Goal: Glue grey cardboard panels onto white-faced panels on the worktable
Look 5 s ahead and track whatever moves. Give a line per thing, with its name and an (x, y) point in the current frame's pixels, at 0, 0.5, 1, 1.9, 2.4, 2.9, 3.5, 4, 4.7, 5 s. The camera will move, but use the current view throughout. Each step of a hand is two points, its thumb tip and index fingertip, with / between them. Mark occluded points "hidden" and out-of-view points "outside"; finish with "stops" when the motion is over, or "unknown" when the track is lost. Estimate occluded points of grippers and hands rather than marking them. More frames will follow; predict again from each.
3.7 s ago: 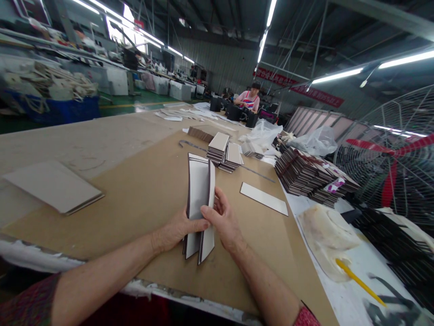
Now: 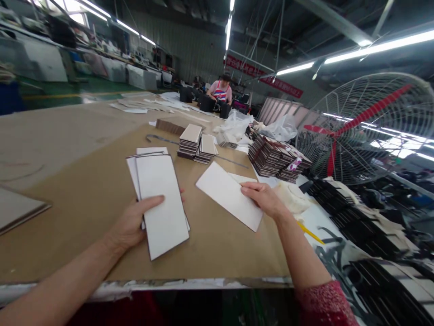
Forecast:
stack of white-faced panels: (159, 201) (170, 207) (181, 213) (151, 242) (143, 227) (61, 256) (64, 206) outside (94, 221) hidden
white-faced panel: (229, 194) (241, 220) (247, 221) stops
white-faced panel: hidden hidden (196, 220) (237, 245) (212, 244) stops
white-faced panel: hidden hidden hidden hidden (170, 228) (161, 183) (150, 172) stops
white-faced panel: hidden hidden hidden hidden hidden hidden (51, 241) (133, 203) (103, 219) (103, 219)
white-faced panel: hidden hidden hidden hidden hidden hidden hidden hidden (68, 225) (110, 207)
right hand: (238, 189)/(233, 189) (232, 233)/(230, 217) (205, 219)/(209, 223) (239, 257)/(236, 238) (191, 220)/(196, 228) (168, 185)/(171, 177) (118, 197)/(133, 202) (150, 192)/(151, 193) (97, 206)/(120, 209) (137, 183)/(142, 192)

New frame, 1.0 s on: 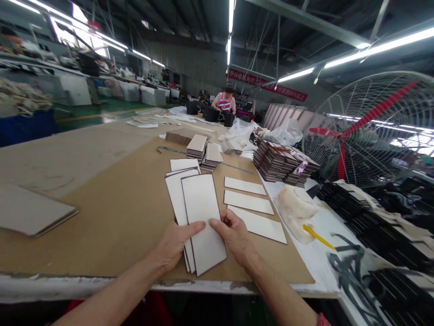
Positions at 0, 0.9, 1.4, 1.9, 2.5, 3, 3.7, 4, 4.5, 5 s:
stack of white-faced panels: (190, 216) (163, 242) (156, 227) (91, 251) (94, 209) (48, 242) (117, 222) hidden hidden hidden
white-faced panel: (203, 222) (244, 248) (219, 245) stops
white-faced panel: hidden hidden (179, 225) (171, 189) (160, 177) stops
white-faced panel: hidden hidden hidden hidden (92, 231) (149, 205) (132, 209) (132, 209) (132, 209) (160, 199)
white-faced panel: hidden hidden hidden hidden hidden hidden (101, 221) (132, 207) (155, 239) (161, 236)
white-faced panel: hidden hidden hidden hidden hidden hidden hidden (108, 223) (41, 237) (74, 237)
left hand: (207, 219)/(205, 214) (174, 237)/(179, 226) (178, 226)/(178, 221) (115, 245)/(118, 235) (138, 219)/(134, 217) (84, 241)/(88, 229) (138, 226)/(135, 225) (107, 228)/(123, 225) (51, 245)/(57, 235) (77, 241)/(96, 234)
right hand: (211, 220)/(215, 225) (246, 260)/(243, 242) (198, 221)/(203, 229) (178, 191)/(181, 184) (136, 201)/(148, 206) (163, 198)/(163, 198) (121, 208)/(138, 211) (152, 189)/(156, 197) (167, 224)/(163, 218) (177, 204)/(188, 189)

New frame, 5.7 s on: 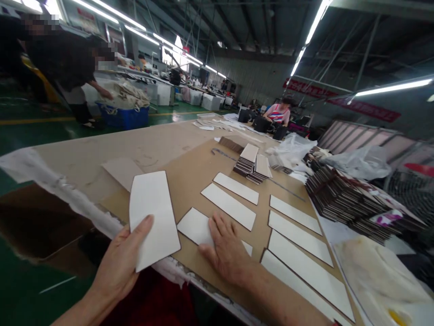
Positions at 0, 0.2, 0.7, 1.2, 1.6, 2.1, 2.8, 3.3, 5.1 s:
white-faced panel: (207, 233) (210, 226) (216, 228) (212, 226) (216, 227) (219, 226) (219, 217) stops
white-faced panel: (153, 218) (159, 221) (160, 225) (168, 227) (165, 226) (172, 221) (195, 210) (212, 257) (222, 246)
yellow glue brush: (400, 321) (400, 321) (400, 321) (400, 321) (400, 321) (400, 321) (400, 321) (400, 321) outside
left hand: (158, 221)/(156, 213) (166, 223)/(163, 217) (169, 228)/(163, 218) (172, 225)/(171, 218) (172, 225)/(170, 217) (176, 220)/(175, 214) (199, 223)/(199, 226) (195, 245)/(204, 231) (278, 284)/(284, 264)
right hand: (202, 241)/(210, 216) (202, 238)/(210, 215) (228, 204)/(239, 195) (209, 215)/(219, 199) (216, 216)/(219, 200) (218, 212)/(221, 197) (212, 221)/(206, 211) (230, 250)/(222, 235) outside

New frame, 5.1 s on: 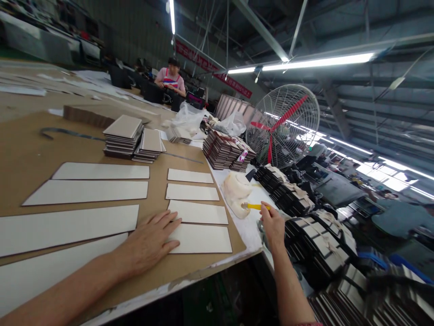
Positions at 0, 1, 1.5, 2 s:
right hand: (262, 205)/(260, 202) (257, 200)/(255, 202) (252, 200)/(250, 203) (259, 200)/(257, 203)

